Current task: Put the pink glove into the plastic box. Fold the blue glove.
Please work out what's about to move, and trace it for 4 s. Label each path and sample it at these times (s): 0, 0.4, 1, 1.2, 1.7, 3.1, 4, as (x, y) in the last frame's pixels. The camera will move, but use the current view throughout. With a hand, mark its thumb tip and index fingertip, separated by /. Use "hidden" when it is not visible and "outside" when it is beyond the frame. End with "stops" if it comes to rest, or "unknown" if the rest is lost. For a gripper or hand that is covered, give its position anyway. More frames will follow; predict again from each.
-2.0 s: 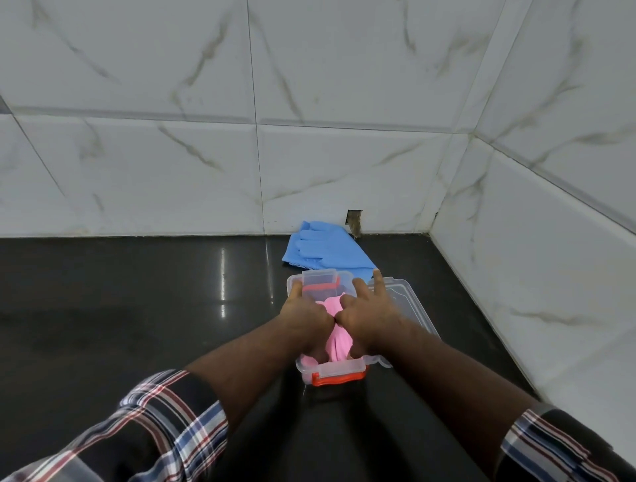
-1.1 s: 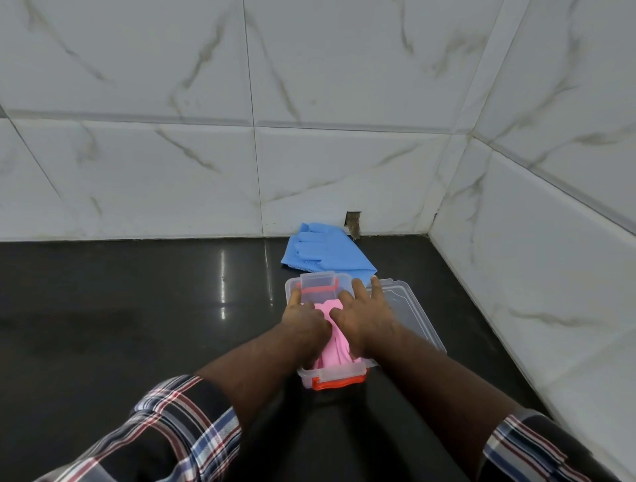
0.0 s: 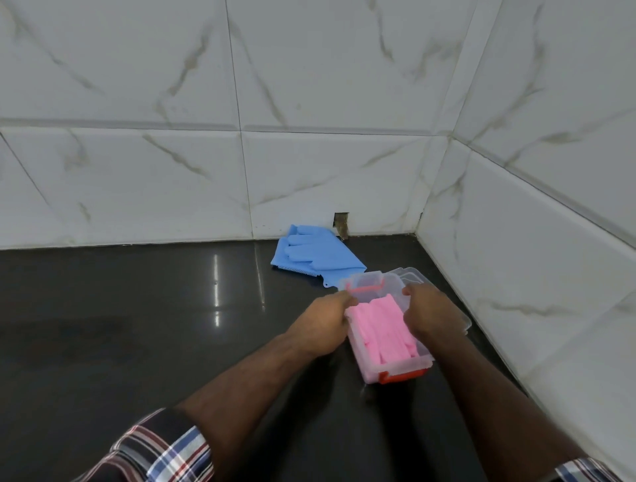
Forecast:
clear plastic box with red latches: (386, 328) (395, 333) (412, 325) stops
pink rubber glove: (382, 330) (388, 336) (406, 329) stops
blue rubber glove: (322, 257) (322, 257) (317, 251) (316, 250) (276, 283) (256, 335) (249, 376)
left hand: (346, 315)/(357, 308) (314, 309)/(317, 296) (291, 283)/(291, 271) (292, 273)/(291, 271) (248, 290)/(239, 276) (210, 345)/(212, 321) (202, 329)/(206, 330)
right hand: (410, 307)/(407, 288) (375, 281)/(367, 276) (312, 276)/(314, 270) (310, 268)/(315, 260) (287, 297)/(281, 288) (280, 351)/(280, 350) (299, 346)/(302, 342)

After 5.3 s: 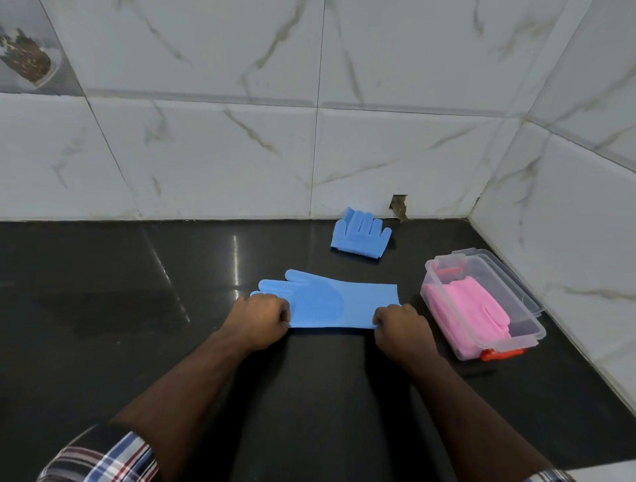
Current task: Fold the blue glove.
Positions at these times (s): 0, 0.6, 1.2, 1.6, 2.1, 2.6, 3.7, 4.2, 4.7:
blue rubber glove: (328, 303) (330, 324) (330, 332) stops
blue rubber glove: (360, 236) (360, 236) (360, 236) (357, 238) (350, 239) (349, 237) (356, 283) (327, 261) (329, 301)
left hand: (281, 319)/(282, 321) (300, 307)/(298, 315) (321, 277)/(322, 283) (321, 273)/(323, 277) (320, 273)/(323, 277) (315, 272)/(319, 277) (350, 229)/(350, 233) (309, 244)/(311, 246) (301, 270)/(301, 269)
right hand: (379, 324)/(374, 324) (382, 315)/(379, 323) (379, 258)/(382, 259) (378, 244)/(384, 245) (368, 241)/(368, 242) (365, 236)/(367, 235) (383, 289)/(377, 277) (390, 263)/(380, 260) (390, 279)/(380, 280)

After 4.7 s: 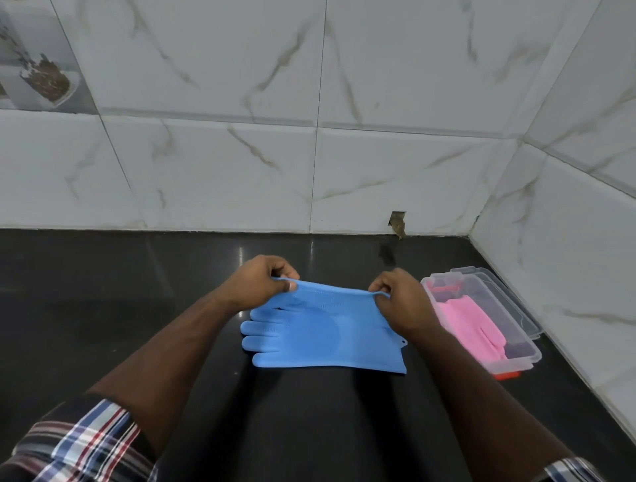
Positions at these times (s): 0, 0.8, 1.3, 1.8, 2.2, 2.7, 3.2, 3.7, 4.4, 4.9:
blue rubber glove: (324, 316) (324, 343) (323, 342) (324, 336) (324, 336) (319, 336) stops
left hand: (294, 284)/(295, 284) (275, 309)/(274, 307) (279, 294)/(277, 300) (282, 283)/(278, 289) (286, 280)/(282, 287) (278, 298)/(280, 294) (289, 302)/(294, 293) (377, 357)/(380, 346) (391, 363)/(394, 360) (390, 361)/(382, 316)
right hand: (383, 295)/(373, 296) (379, 325)/(371, 306) (380, 319)/(384, 323) (383, 308)/(387, 314) (386, 309)/(389, 310) (350, 342)/(348, 339) (365, 345)/(355, 338) (412, 342)/(412, 333) (412, 346)/(410, 342) (407, 340)/(407, 343)

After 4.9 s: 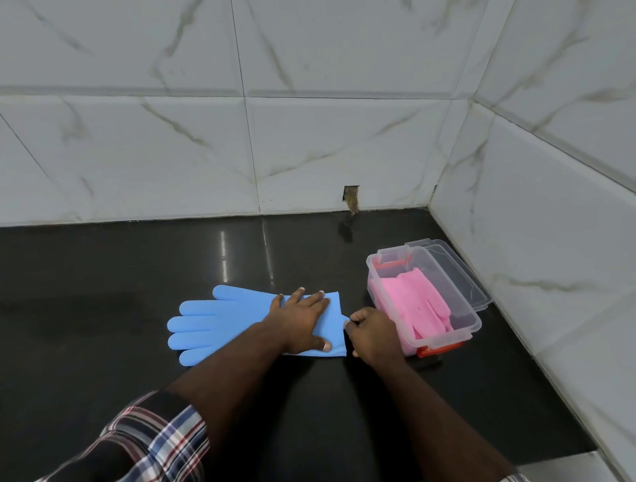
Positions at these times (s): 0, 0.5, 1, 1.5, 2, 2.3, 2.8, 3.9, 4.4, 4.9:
blue rubber glove: (256, 327) (265, 329) (263, 329) (267, 328) (269, 329) (269, 329) (274, 328) (260, 333) (245, 338) (230, 342)
blue rubber glove: (256, 322) (265, 325) (264, 325) (269, 324) (269, 326) (269, 326) (274, 324) (262, 325) (245, 332) (230, 336)
left hand: (330, 344)/(327, 297) (265, 298)/(272, 279) (179, 320)/(187, 316) (193, 305)/(187, 315) (256, 333)/(265, 318) (274, 348)/(276, 301) (273, 353)/(276, 293) (266, 363)/(275, 295) (260, 351)/(255, 301) (240, 292)/(244, 295)
right hand: (349, 321)/(350, 324) (334, 306)/(334, 298) (335, 300)/(339, 302) (340, 287)/(347, 287) (338, 313)/(347, 283) (338, 344)/(341, 301) (340, 343)/(336, 289) (277, 315)/(271, 249) (218, 329)/(225, 260) (235, 325)/(238, 259)

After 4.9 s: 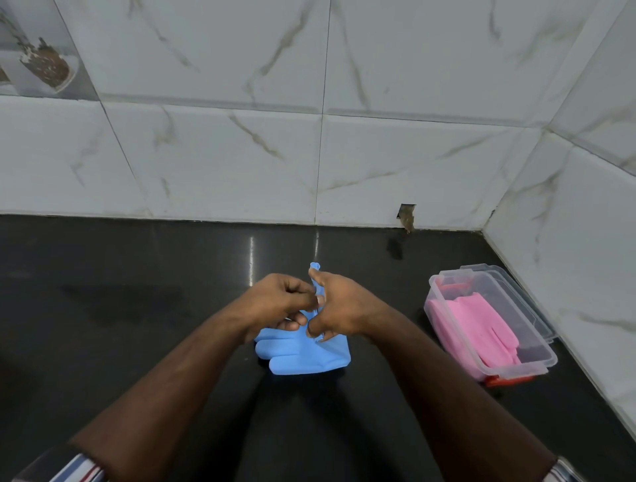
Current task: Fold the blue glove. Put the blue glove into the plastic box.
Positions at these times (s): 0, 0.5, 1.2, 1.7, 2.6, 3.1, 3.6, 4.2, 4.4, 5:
clear plastic box with red latches: (489, 327) (489, 327) (489, 327) (489, 327) (489, 327) (489, 327) (489, 327) (489, 327) (487, 328) (428, 318)
pink rubber glove: (480, 331) (480, 331) (480, 331) (480, 331) (480, 331) (480, 331) (480, 331) (480, 331) (472, 332) (432, 323)
blue rubber glove: (306, 348) (312, 340) (298, 338) (293, 345) stops
blue rubber glove: (306, 342) (313, 331) (298, 329) (293, 342) stops
left hand: (320, 300)/(321, 304) (306, 302)/(310, 310) (276, 315)/(287, 314) (259, 343)/(270, 335) (298, 340)/(287, 310) (300, 345)/(282, 306) (299, 346)/(280, 309) (388, 318)/(377, 282) (442, 327)/(426, 292) (414, 315)/(407, 287)
right hand: (313, 332)/(313, 268) (323, 351)/(346, 287) (338, 355)/(332, 318) (339, 338)/(330, 315) (313, 329)/(317, 304) (310, 334)/(316, 303) (308, 334)/(315, 305) (394, 316)/(398, 279) (466, 305)/(475, 279) (428, 307)/(444, 286)

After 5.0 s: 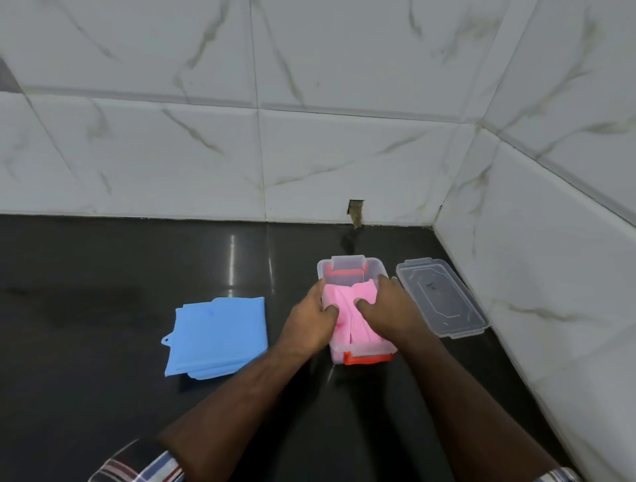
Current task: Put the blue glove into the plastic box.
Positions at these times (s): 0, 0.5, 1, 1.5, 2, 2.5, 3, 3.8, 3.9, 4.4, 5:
clear plastic box with red latches: (357, 310) (315, 308) stops
pink rubber glove: (352, 314) (294, 313) (278, 313) (278, 313) (278, 313) (278, 313) (278, 313) (278, 313) (278, 313) (278, 313) hidden
blue rubber glove: (219, 340) (219, 340) (215, 334) (209, 332) (192, 294) (210, 311) (244, 318) (315, 293) (316, 296) (310, 302) (314, 312)
blue rubber glove: (219, 337) (219, 337) (215, 331) (209, 329) (193, 290) (210, 313) (243, 320) (315, 295) (315, 298) (310, 304) (314, 314)
left hand: (336, 306)/(334, 279) (274, 299)/(272, 273) (216, 329)/(225, 301) (215, 335)/(224, 310) (186, 298)/(196, 299) (190, 297)/(221, 292) (211, 306)/(229, 303) (302, 294)/(299, 288) (302, 296)/(297, 290) (299, 296)/(288, 289) (295, 303)/(285, 264)
right hand: (356, 299)/(376, 278) (298, 290)/(312, 263) (226, 331)/(249, 303) (236, 316)/(262, 286) (208, 261)/(226, 248) (257, 249)/(226, 265) (269, 287)/(270, 262) (328, 289)/(335, 248) (330, 291)/(336, 251) (320, 289)/(328, 263) (329, 296)/(328, 278)

